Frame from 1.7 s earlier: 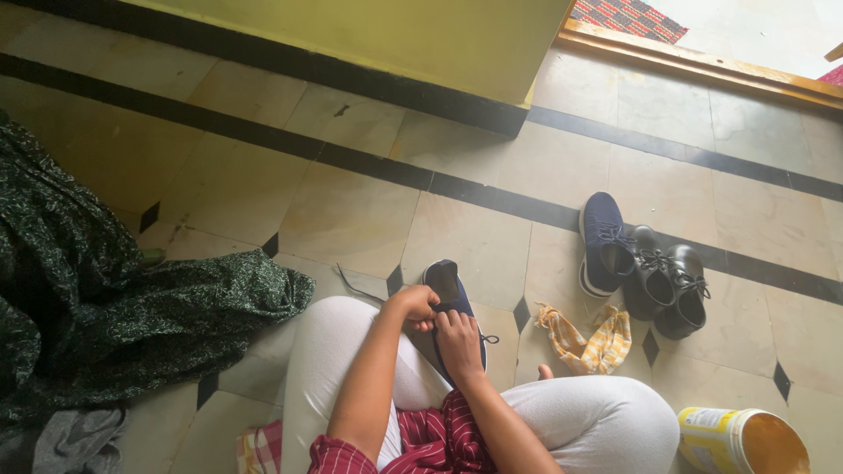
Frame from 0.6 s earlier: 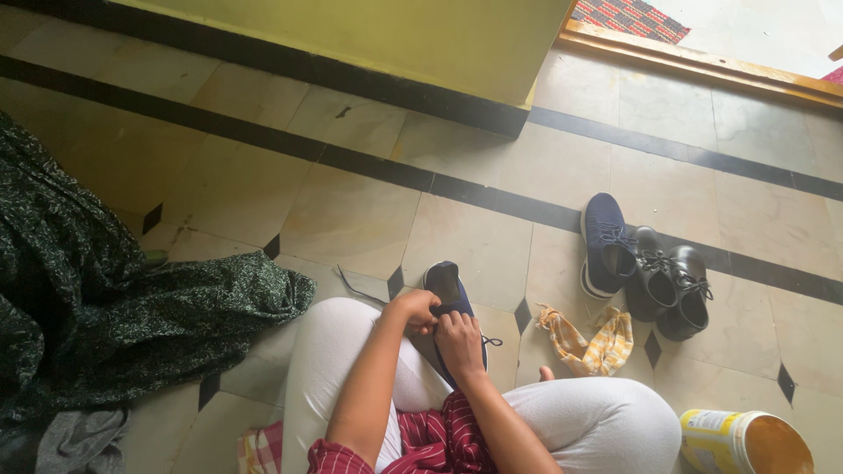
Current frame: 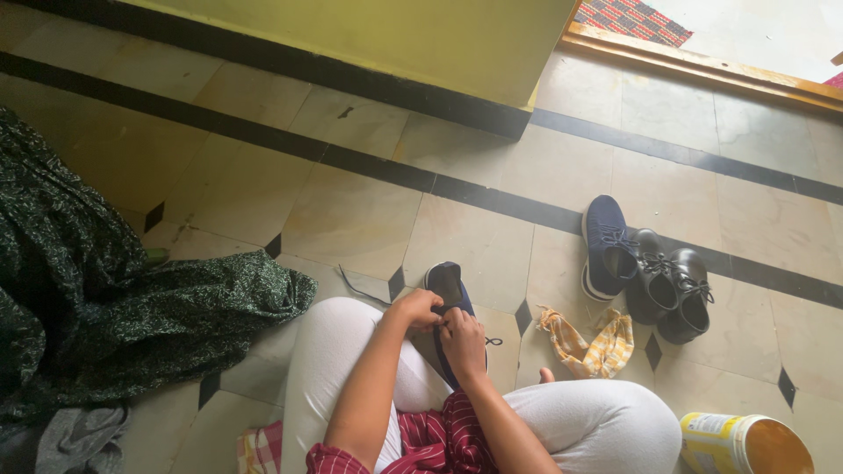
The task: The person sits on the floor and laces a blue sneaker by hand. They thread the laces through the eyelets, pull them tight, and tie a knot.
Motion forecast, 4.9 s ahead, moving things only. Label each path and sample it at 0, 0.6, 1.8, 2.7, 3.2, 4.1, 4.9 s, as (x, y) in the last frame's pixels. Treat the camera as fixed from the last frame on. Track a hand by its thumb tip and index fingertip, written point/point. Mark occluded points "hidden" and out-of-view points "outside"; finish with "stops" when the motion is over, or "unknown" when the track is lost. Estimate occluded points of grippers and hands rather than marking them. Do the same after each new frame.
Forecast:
dark shoelace: (443, 316) (443, 316) (428, 303) (414, 307) (416, 312) (435, 309) (440, 321)
left hand: (439, 321)/(440, 312) (431, 320)/(434, 319) (417, 284)/(415, 269) (355, 241)/(361, 237) (401, 337)/(390, 320) (440, 287)/(432, 310) (434, 321)/(428, 308)
right hand: (445, 327)/(447, 321) (442, 329)/(446, 324) (437, 335)/(444, 326) (439, 328)/(438, 322) (441, 325)/(444, 317) (444, 330)/(449, 297) (448, 327)/(460, 296)

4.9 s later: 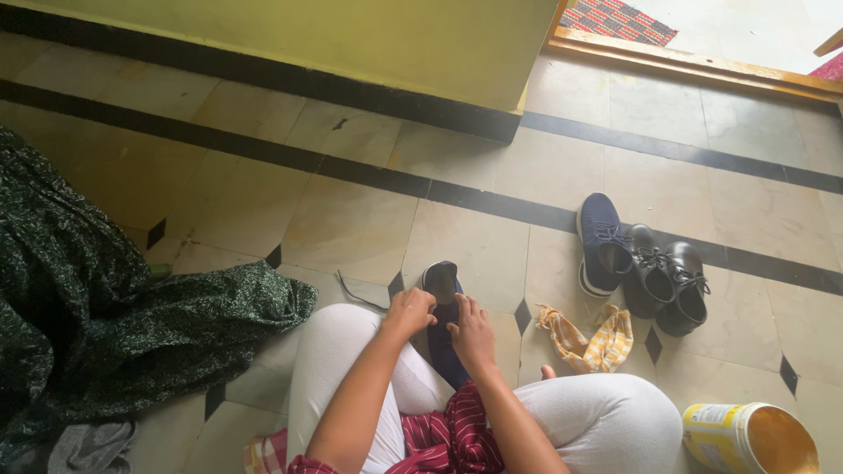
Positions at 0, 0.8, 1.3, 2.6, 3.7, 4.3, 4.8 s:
navy blue sneaker: (447, 320) (447, 320) (447, 321) (446, 321) (453, 321) (455, 327) (464, 327)
dark shoelace: (441, 321) (443, 323) (443, 323) (438, 325) (443, 330) (447, 336) (456, 334)
left hand: (435, 322)/(429, 310) (435, 320)/(430, 310) (435, 320)/(430, 309) (415, 308)/(407, 303) (439, 322)/(447, 300) (437, 318)/(447, 310) (445, 323)/(456, 312)
right hand: (450, 327)/(460, 295) (453, 328)/(471, 305) (454, 329)/(470, 307) (463, 337)/(475, 331) (426, 357)/(417, 343) (424, 362)/(416, 352) (426, 355)/(419, 332)

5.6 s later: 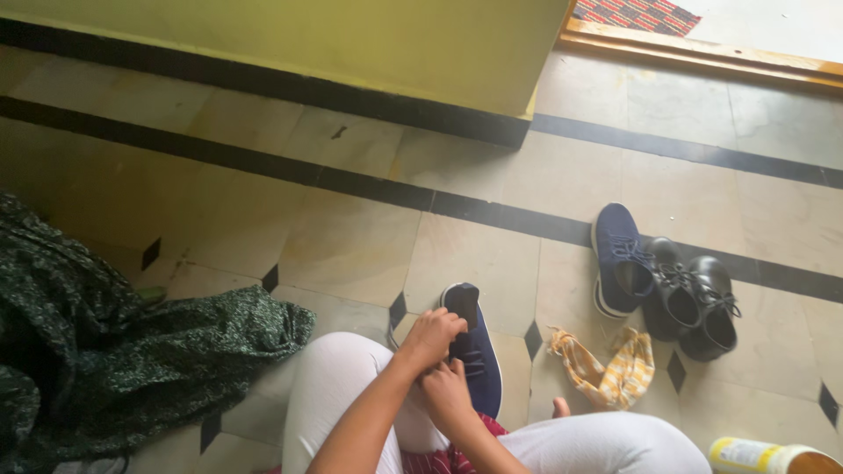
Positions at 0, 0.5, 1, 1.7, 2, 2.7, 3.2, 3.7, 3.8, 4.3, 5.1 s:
dark shoelace: (465, 359) (462, 351) (467, 364) (480, 381) (471, 382) (481, 360) (485, 364) stops
left hand: (447, 338)/(461, 332) (459, 352)/(466, 331) (468, 358)/(468, 331) (472, 355)/(465, 336) (477, 354)/(467, 342) (458, 356)/(459, 334) (460, 354)/(441, 317) (445, 331)/(436, 330) (444, 331)/(436, 332) (441, 324)/(432, 324) (424, 307)/(415, 309)
right hand: (426, 388)/(420, 385) (454, 389)/(452, 389) (501, 409)/(504, 410) (552, 415)/(562, 427) (561, 403)/(578, 446) (589, 412)/(596, 417) (584, 360)/(593, 350) (600, 361)/(608, 351) (602, 362)/(608, 352) (602, 368)/(610, 357) (615, 360)/(618, 347)

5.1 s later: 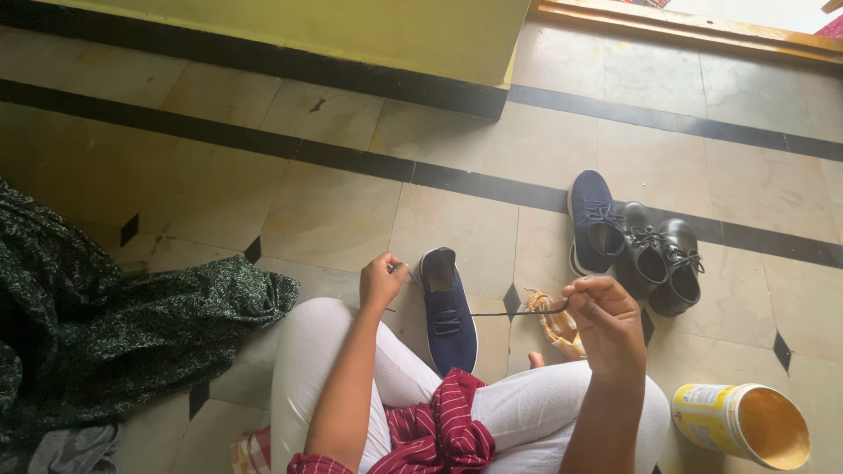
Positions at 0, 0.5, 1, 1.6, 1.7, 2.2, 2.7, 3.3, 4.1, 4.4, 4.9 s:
left hand: (405, 266)/(396, 268) (387, 253)/(379, 261) (312, 233)/(320, 243) (451, 305)/(453, 278) (447, 309)/(452, 281) (430, 299)/(433, 280) (419, 289)/(435, 290) (419, 288)/(440, 279) (447, 302)/(442, 284) (448, 297)/(437, 296) (449, 295)/(442, 302)
right hand: (579, 298)/(581, 285) (581, 296)/(584, 282) (582, 293)/(584, 280) (571, 303)/(576, 289) (564, 306)/(569, 292) (563, 294)/(568, 282) (576, 292)/(581, 281) (577, 288)/(580, 276) (551, 296)/(553, 285) stops

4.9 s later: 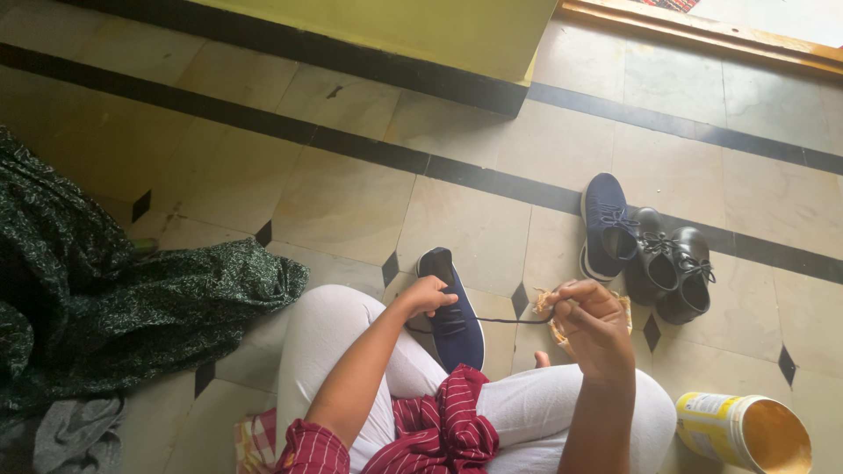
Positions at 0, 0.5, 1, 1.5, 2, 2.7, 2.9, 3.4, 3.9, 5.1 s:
left hand: (456, 298)/(449, 305) (455, 289)/(441, 301) (437, 311)/(438, 289) (429, 303)/(433, 290) (428, 303)/(430, 292) (417, 298)/(427, 285) (403, 288)/(404, 280) (352, 225)/(345, 219) (320, 215)/(314, 210) (455, 303)/(447, 284)
right hand: (564, 305)/(566, 294) (570, 305)/(574, 295) (568, 304)/(572, 293) (567, 301)/(570, 289) (565, 301)/(567, 290) (567, 298)/(569, 288) (568, 298)/(570, 286) (566, 299)/(568, 287) (566, 301)/(570, 290) (549, 314)/(554, 304)

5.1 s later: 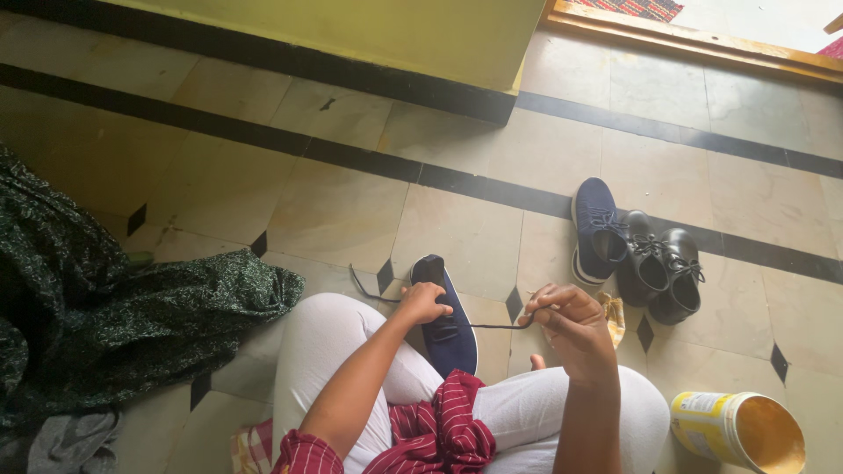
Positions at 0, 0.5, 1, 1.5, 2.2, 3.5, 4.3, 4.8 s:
dark shoelace: (456, 325) (455, 324) (454, 324) (454, 323) (454, 325) (458, 319) (450, 307) (440, 307)
left hand: (450, 311)/(442, 293) (450, 302)/(439, 292) (449, 296)/(437, 302) (447, 295)/(435, 301) (449, 296)/(438, 301) (443, 286)/(439, 286) (438, 274)/(430, 289) (443, 284)/(443, 287)
right hand: (541, 315)/(545, 305) (543, 313)/(548, 302) (544, 311)/(548, 301) (544, 311)/(549, 300) (547, 314)/(550, 303) (552, 316)/(553, 293) (585, 298)/(596, 274) (461, 303)/(461, 293)

